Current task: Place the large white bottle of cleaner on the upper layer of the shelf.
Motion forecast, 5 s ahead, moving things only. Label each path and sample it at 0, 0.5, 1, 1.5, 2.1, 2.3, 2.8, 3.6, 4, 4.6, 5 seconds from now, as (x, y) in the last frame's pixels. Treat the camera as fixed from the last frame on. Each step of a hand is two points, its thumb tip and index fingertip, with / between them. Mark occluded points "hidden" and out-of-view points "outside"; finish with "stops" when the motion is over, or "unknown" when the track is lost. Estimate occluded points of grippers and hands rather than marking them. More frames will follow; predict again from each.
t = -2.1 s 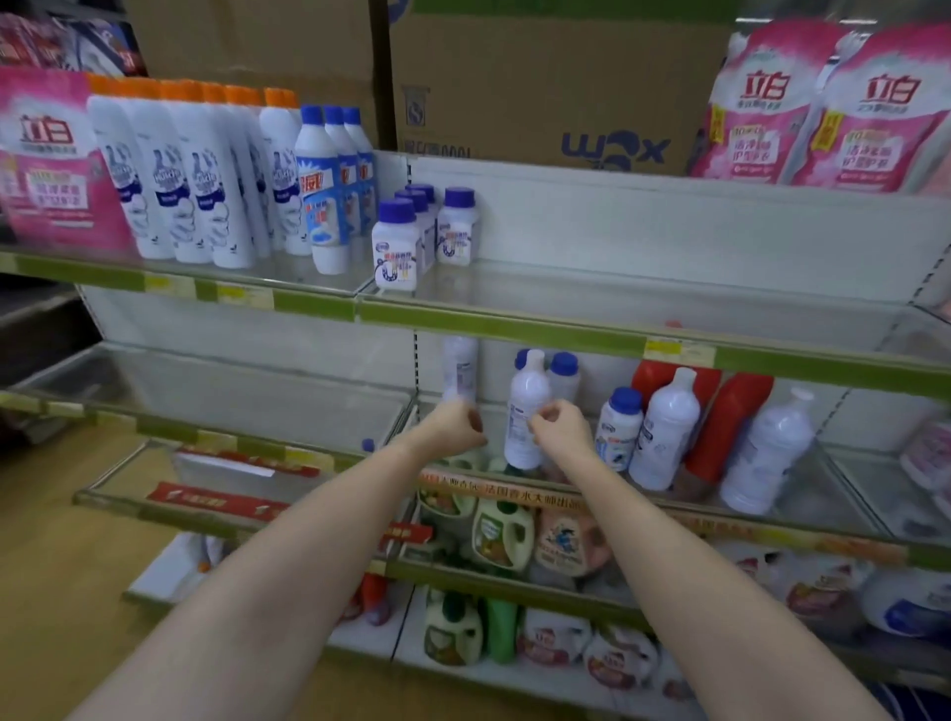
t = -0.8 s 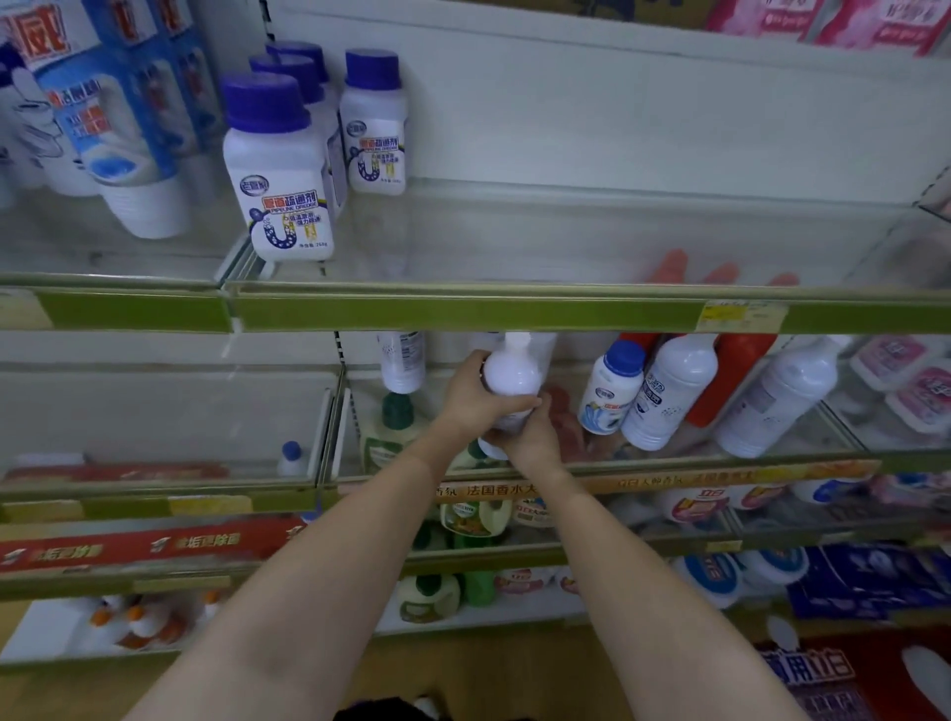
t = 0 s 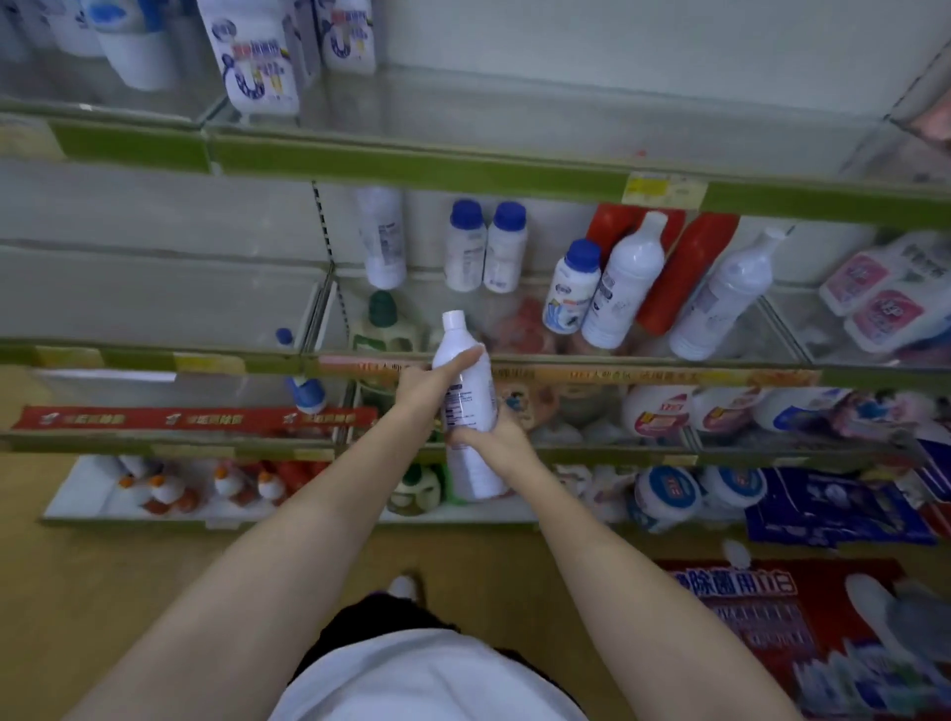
large white cleaner bottle: (468, 409) (422, 521) (381, 531) (390, 506) (407, 498) (402, 498) (398, 497) (390, 500) (403, 461) (450, 209) outside
left hand: (484, 349)/(460, 372) (425, 463)/(431, 481) (392, 475)/(400, 495) (389, 453)/(413, 460) (395, 432)/(416, 456) (393, 433)/(418, 457) (389, 431)/(415, 459) (383, 432)/(401, 455) (400, 393)/(413, 408) (487, 112)/(476, 116) outside
right hand: (446, 441)/(464, 417) (398, 549)/(414, 534) (357, 527)/(377, 548) (385, 529)/(386, 533) (393, 513)/(428, 500) (389, 519)/(398, 528) (363, 531)/(409, 511) (367, 553)/(400, 519) (374, 514)/(412, 476) (392, 288)/(449, 238) (376, 117)/(445, 55)

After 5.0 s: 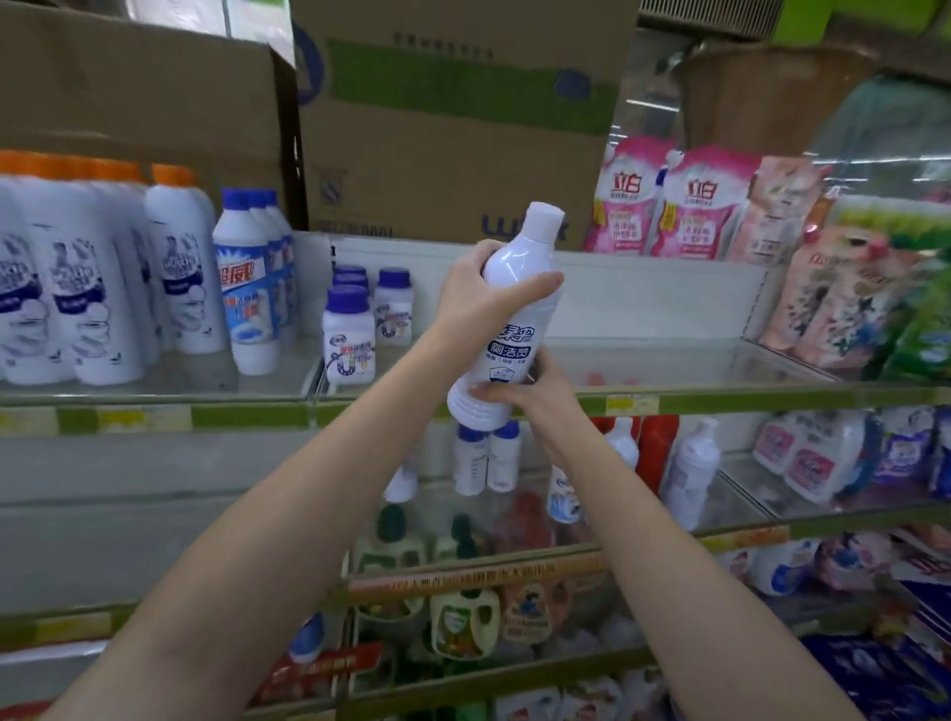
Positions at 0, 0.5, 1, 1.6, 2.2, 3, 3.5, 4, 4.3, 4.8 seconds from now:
large white cleaner bottle: (508, 323) (479, 300) (469, 288) (457, 281) stops
large white cleaner bottle: (620, 453) (620, 453) (620, 453) (620, 453) (620, 453) (620, 453) (620, 453) (608, 476) (608, 477) (591, 496)
left hand: (555, 278)/(524, 276) (510, 245)/(486, 258) (492, 243)/(459, 250) (479, 237)/(446, 252) (452, 292)/(447, 292) (588, 462)/(582, 462) (589, 490)/(589, 488) (588, 477)/(584, 481) (586, 490)/(585, 489) (604, 521)/(577, 498)
right hand: (469, 394)/(499, 352) (457, 352)/(488, 325) (453, 326)/(476, 314) (443, 319)/(469, 313) (482, 336)/(487, 336) (644, 459)/(648, 467) (621, 495)/(634, 496) (594, 499)/(613, 486) (593, 497)/(614, 487) (582, 525)/(605, 504)

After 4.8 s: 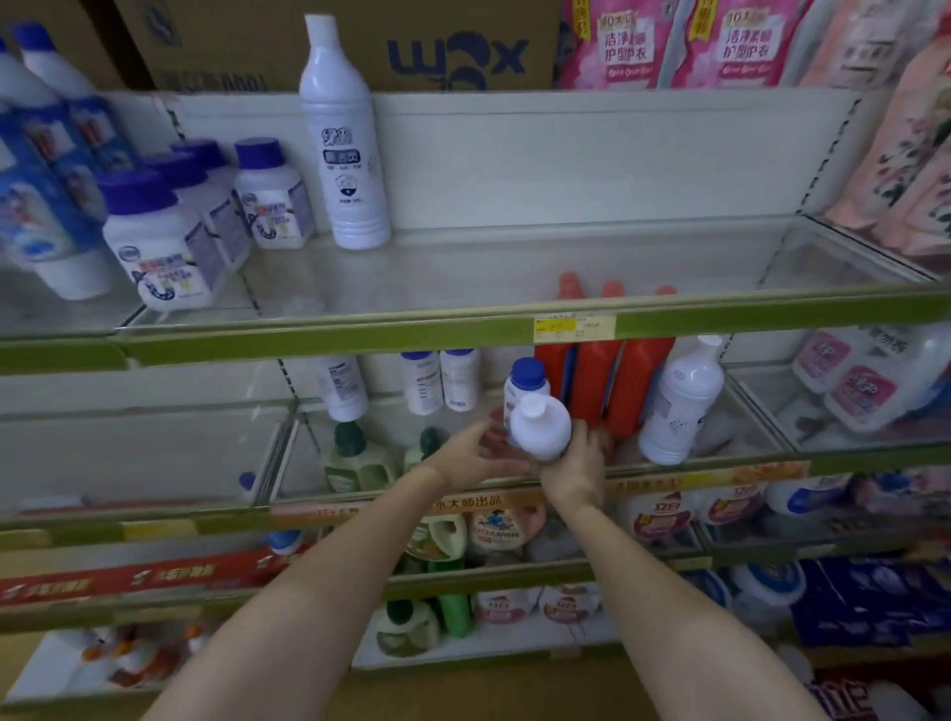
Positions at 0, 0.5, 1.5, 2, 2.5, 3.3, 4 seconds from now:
large white cleaner bottle: (541, 428) (398, 554) (270, 649) (274, 644) (272, 613) (278, 626) (269, 631)
left hand: (532, 469)/(513, 436) (424, 541)/(411, 499) (276, 563)/(279, 595) (278, 558)/(299, 589) (286, 547)/(287, 551) (290, 556)/(303, 565) (284, 559)/(307, 567)
right hand: (524, 463)/(560, 437) (374, 585)/(424, 547) (245, 696)/(306, 655) (262, 702)/(323, 641) (249, 695)/(298, 628) (263, 716)/(309, 649) outside/(307, 636)

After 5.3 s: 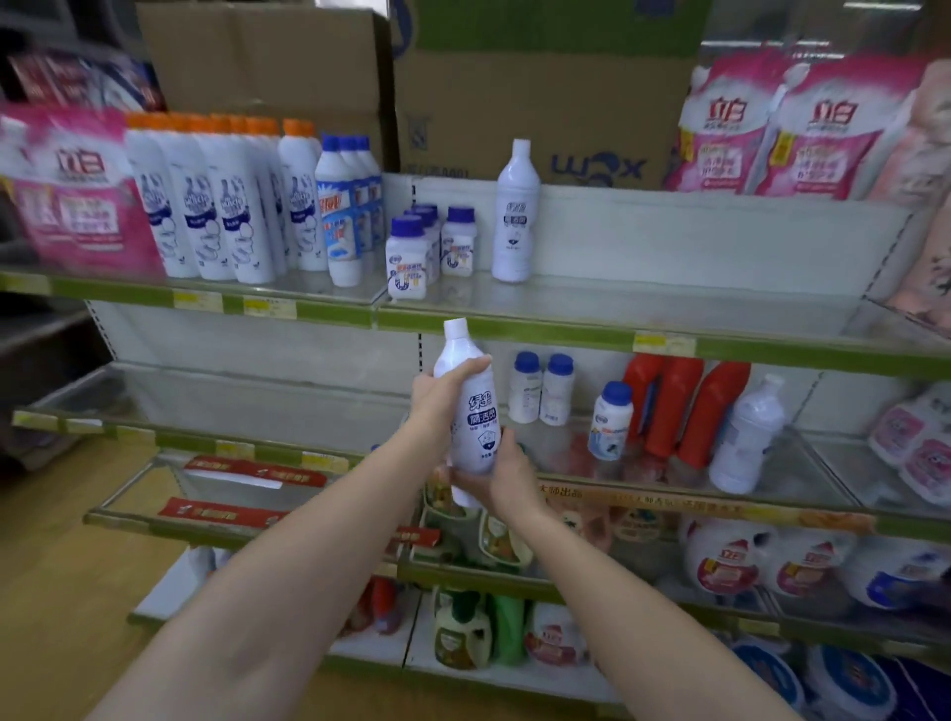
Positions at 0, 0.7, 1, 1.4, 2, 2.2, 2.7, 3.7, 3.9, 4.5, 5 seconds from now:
large white cleaner bottle: (470, 413) (525, 231) (529, 226) (514, 230) stops
left hand: (490, 364)/(467, 376) (547, 169)/(531, 184) (555, 173)/(536, 164) (527, 177)/(513, 180) (526, 171)/(508, 186) (530, 169)/(507, 185) (510, 243)/(499, 242) (470, 438)/(468, 445) (437, 430)/(437, 433) (419, 417)/(417, 408) (432, 407)/(429, 397)
right hand: (440, 472)/(481, 441) (495, 288)/(539, 267) (493, 275)/(537, 258) (486, 266)/(518, 265) (487, 268)/(522, 257) (482, 267)/(523, 260) (525, 290)/(529, 284) (514, 461)/(521, 451) (491, 444)/(498, 431) (455, 424)/(473, 411) (462, 412)/(470, 398)

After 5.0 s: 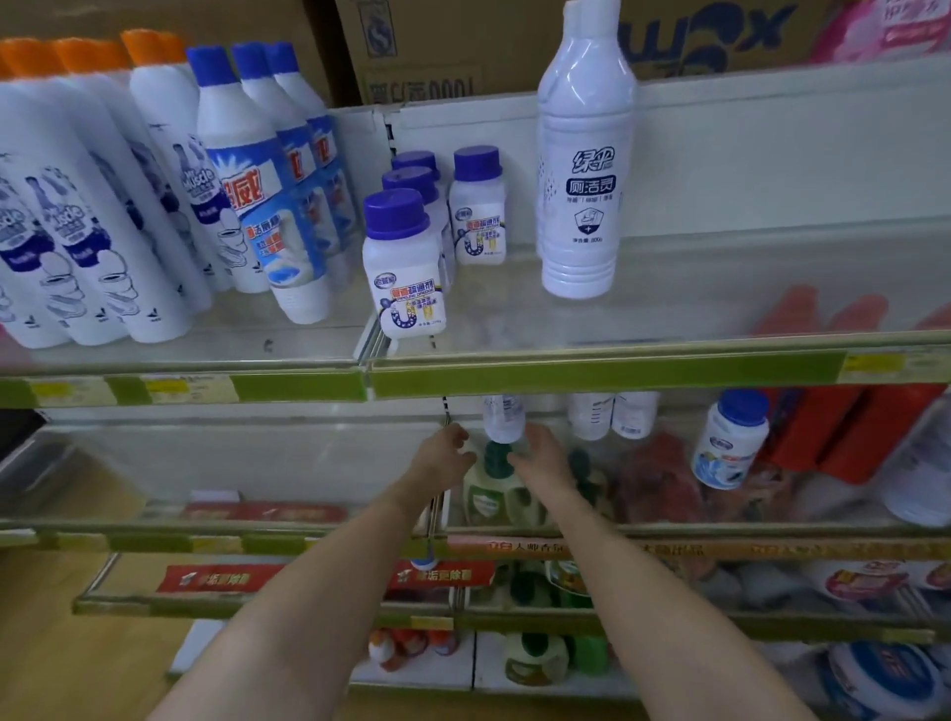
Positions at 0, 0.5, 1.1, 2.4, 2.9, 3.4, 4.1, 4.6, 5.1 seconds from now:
large white cleaner bottle: (504, 413) (502, 406) (448, 424) (536, 685) outside outside outside outside outside
left hand: (471, 454)/(462, 436) (456, 434)/(447, 424) (410, 451)/(401, 438) (571, 592)/(532, 554) (591, 626)/(551, 616) (552, 632)/(506, 633) (553, 655)/(535, 660) (535, 607)/(502, 628) (538, 597)/(514, 612)
right hand: (516, 459)/(521, 432) (482, 429)/(520, 398) (434, 448)/(467, 423) (497, 696)/(540, 659) outside outside outside outside outside

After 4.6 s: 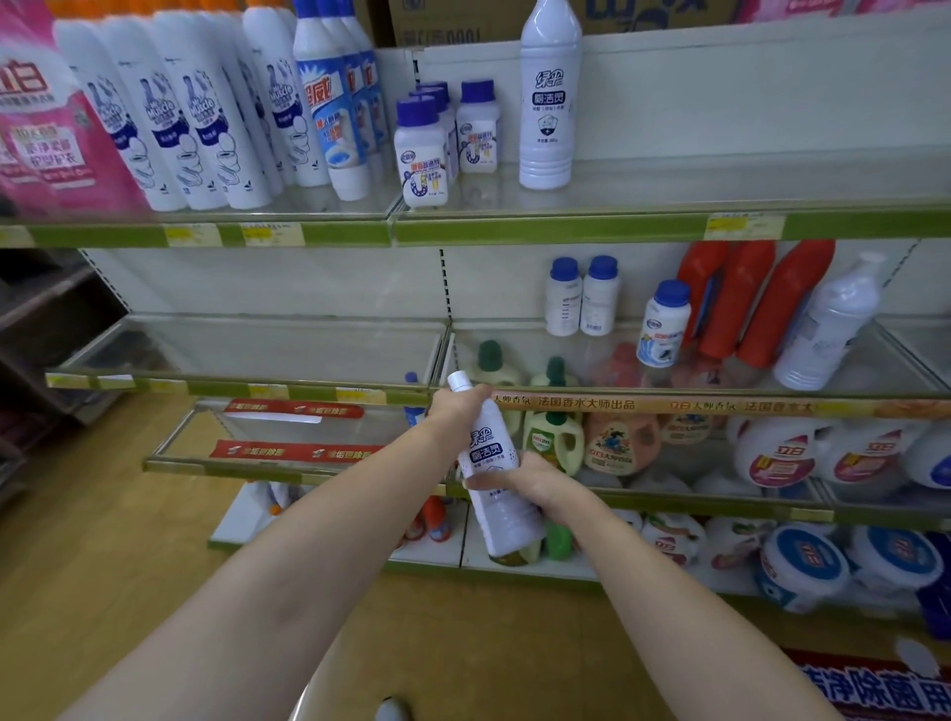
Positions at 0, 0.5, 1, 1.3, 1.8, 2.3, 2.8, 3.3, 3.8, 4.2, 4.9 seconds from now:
large white cleaner bottle: (493, 468) (498, 455) (500, 387) (508, 263) (562, 69) (558, 102) stops
left hand: (495, 384)/(473, 401) (496, 374)/(481, 388) (508, 304)/(494, 313) (533, 164)/(518, 168) outside outside/(556, 19) outside outside/(543, 22) (549, 95)/(531, 106) (542, 213)/(534, 233) (601, 335)/(600, 341)
right hand: (464, 486)/(476, 476) (470, 477)/(480, 460) (469, 412)/(483, 390) (473, 292)/(503, 262) (522, 115)/(570, 86) (525, 133)/(563, 118) (518, 132)/(559, 127) (521, 139)/(557, 143) (552, 185)/(563, 175) (577, 261)/(576, 257) (661, 381)/(664, 379)

